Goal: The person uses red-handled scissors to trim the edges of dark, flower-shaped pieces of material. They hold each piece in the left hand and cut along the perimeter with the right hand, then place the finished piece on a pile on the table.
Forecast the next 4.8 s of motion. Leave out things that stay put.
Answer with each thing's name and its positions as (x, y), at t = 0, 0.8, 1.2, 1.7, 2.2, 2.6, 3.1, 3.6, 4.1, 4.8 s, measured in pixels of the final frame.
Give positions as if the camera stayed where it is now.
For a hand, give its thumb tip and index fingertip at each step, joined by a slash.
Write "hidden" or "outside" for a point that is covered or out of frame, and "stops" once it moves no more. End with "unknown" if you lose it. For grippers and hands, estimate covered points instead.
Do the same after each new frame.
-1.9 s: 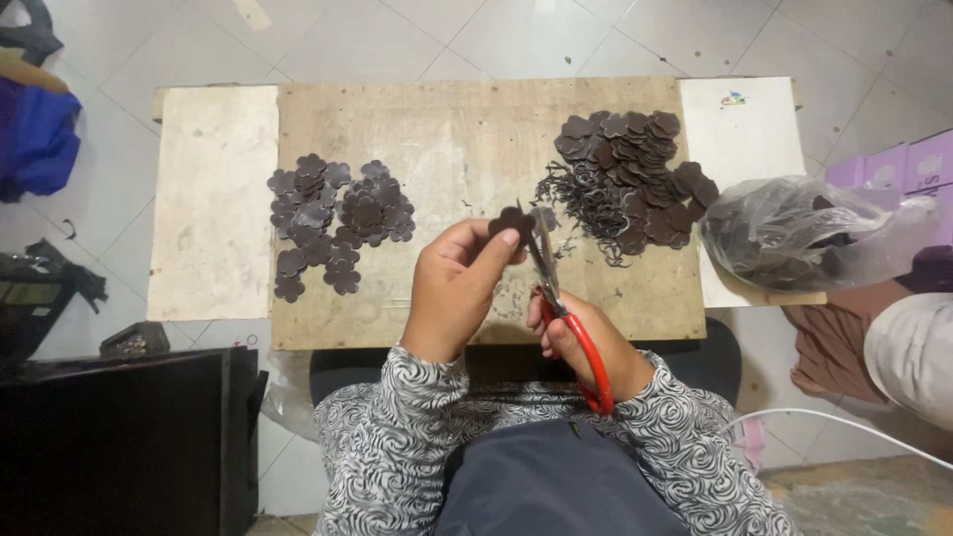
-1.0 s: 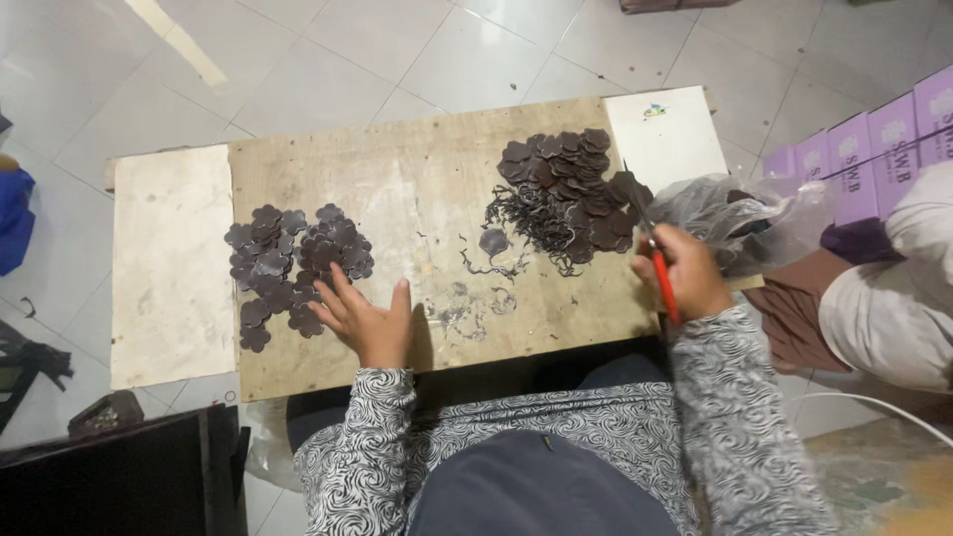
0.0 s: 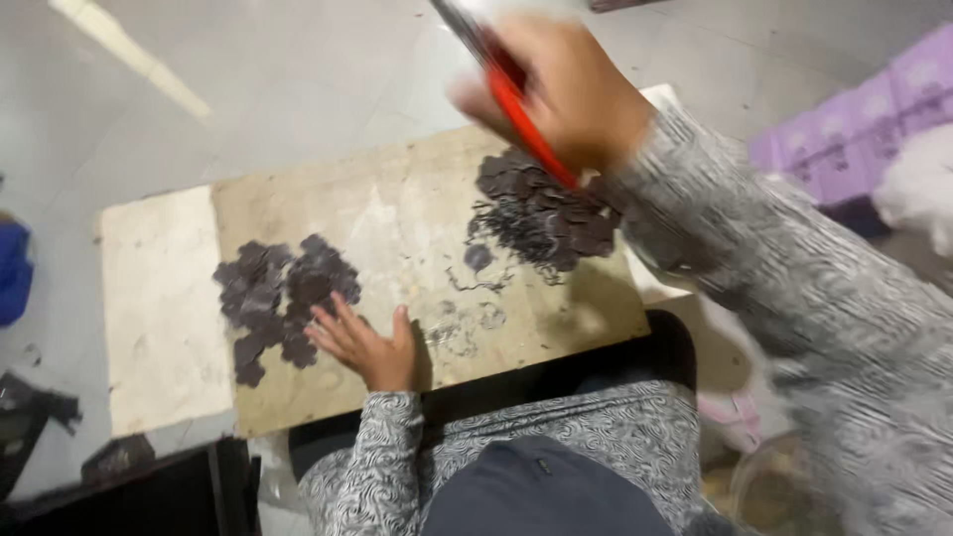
red-handled scissors: (499, 74) (626, 287) (621, 327) (574, 281) (535, 265) (544, 264) (598, 258) (525, 325) (502, 345) (497, 338)
dark brown flower-shaped piece: (476, 258) (480, 251) (479, 250) (477, 242) (505, 277) (511, 282) (515, 296) (470, 258) (476, 263) (483, 260)
left hand: (402, 311)/(333, 296) (477, 270)/(463, 249) (476, 268)/(462, 253) (460, 255)/(461, 239) (461, 300)/(454, 253) (475, 316)/(472, 299) (476, 319)/(476, 296) (444, 290)/(436, 275) (452, 293)/(442, 288) (460, 293)/(444, 297)
right hand: (467, 105)/(518, 93) (608, 310)/(634, 295) (602, 335)/(606, 336) (555, 296)/(558, 291) (504, 303)/(507, 302) (512, 293)/(514, 309) (527, 302)/(546, 284) (495, 377)/(498, 345) (492, 383)/(478, 360) (492, 373)/(472, 357)

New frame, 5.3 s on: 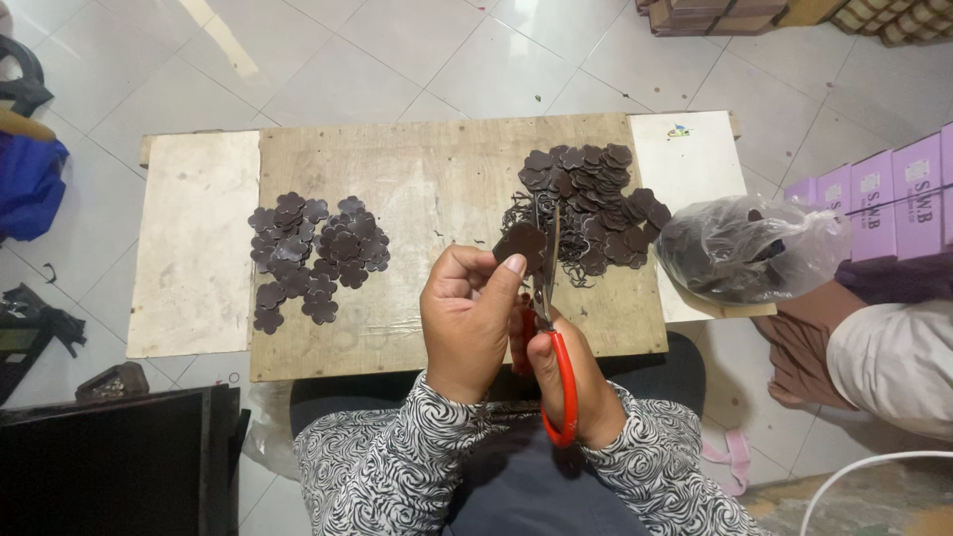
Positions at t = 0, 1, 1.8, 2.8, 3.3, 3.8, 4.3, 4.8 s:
dark brown flower-shaped piece: (520, 247) (510, 252) (510, 250) (513, 267) (506, 270) (502, 267) (508, 267) (501, 262)
right hand: (541, 343)/(505, 331) (539, 353)/(524, 349) (540, 352)/(528, 354) (548, 360)/(517, 355) (547, 358)/(516, 356) (547, 364)/(508, 346) (550, 364)/(506, 341) (538, 352)/(508, 346)

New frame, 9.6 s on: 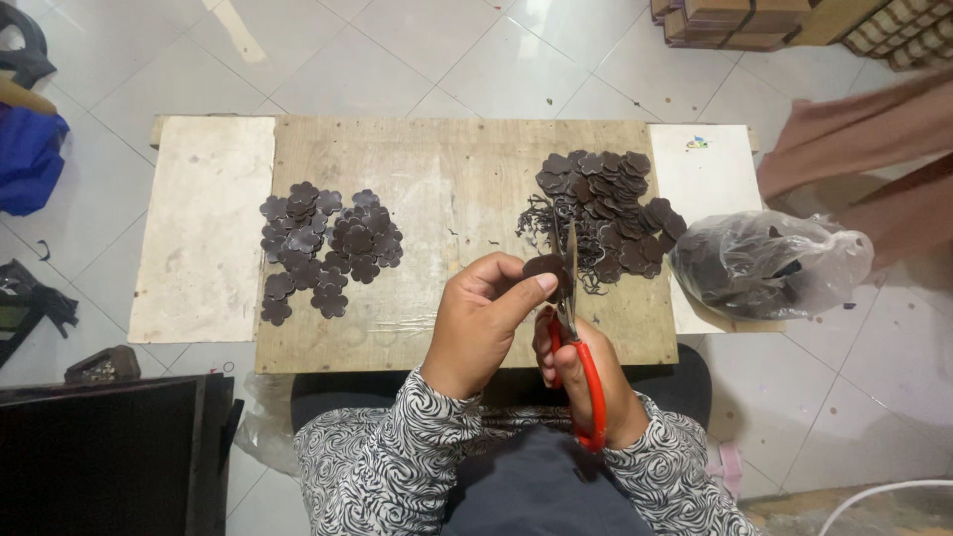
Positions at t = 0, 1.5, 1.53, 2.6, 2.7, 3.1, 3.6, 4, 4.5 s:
dark brown flower-shaped piece: (546, 277) (535, 275) (535, 275) (512, 266) (508, 264) (507, 260) (514, 263) (525, 269) (527, 272)
left hand: (545, 281)/(541, 287) (527, 271)/(533, 275) (526, 270)/(532, 274) (511, 259)/(514, 264) (509, 256)/(514, 260) (514, 262)/(519, 255) (516, 262)/(521, 251) (523, 269)/(526, 257) (525, 273)/(530, 264)
right hand: (568, 351)/(541, 351) (563, 343)/(549, 359) (562, 343)/(548, 359) (549, 337)/(545, 361) (547, 334)/(548, 364) (554, 335)/(538, 347) (549, 348)/(530, 351) (554, 352)/(534, 352) (560, 353)/(541, 359)

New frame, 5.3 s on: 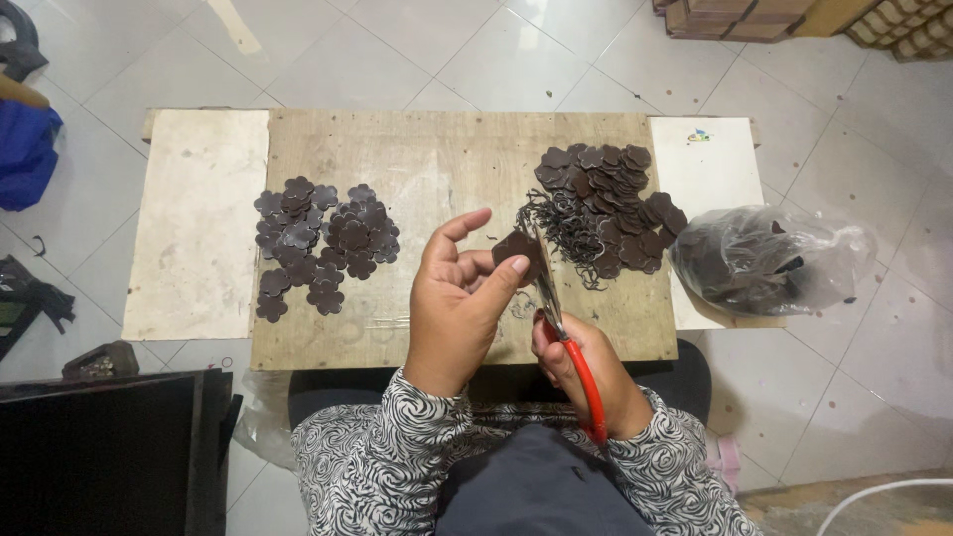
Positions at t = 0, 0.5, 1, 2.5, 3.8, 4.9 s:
dark brown flower-shaped piece: (517, 258) (515, 255) (530, 259) (533, 261) (535, 266) (538, 273)
left hand: (518, 263)/(490, 215) (513, 264)/(482, 214) (531, 276)/(532, 289) (531, 276)/(537, 284) (530, 282)/(532, 290) (535, 285)/(537, 282)
right hand: (552, 350)/(547, 360) (552, 349)/(548, 363) (560, 353)/(543, 354) (562, 357)/(541, 357) (558, 365)/(539, 357) (575, 368)/(534, 360)

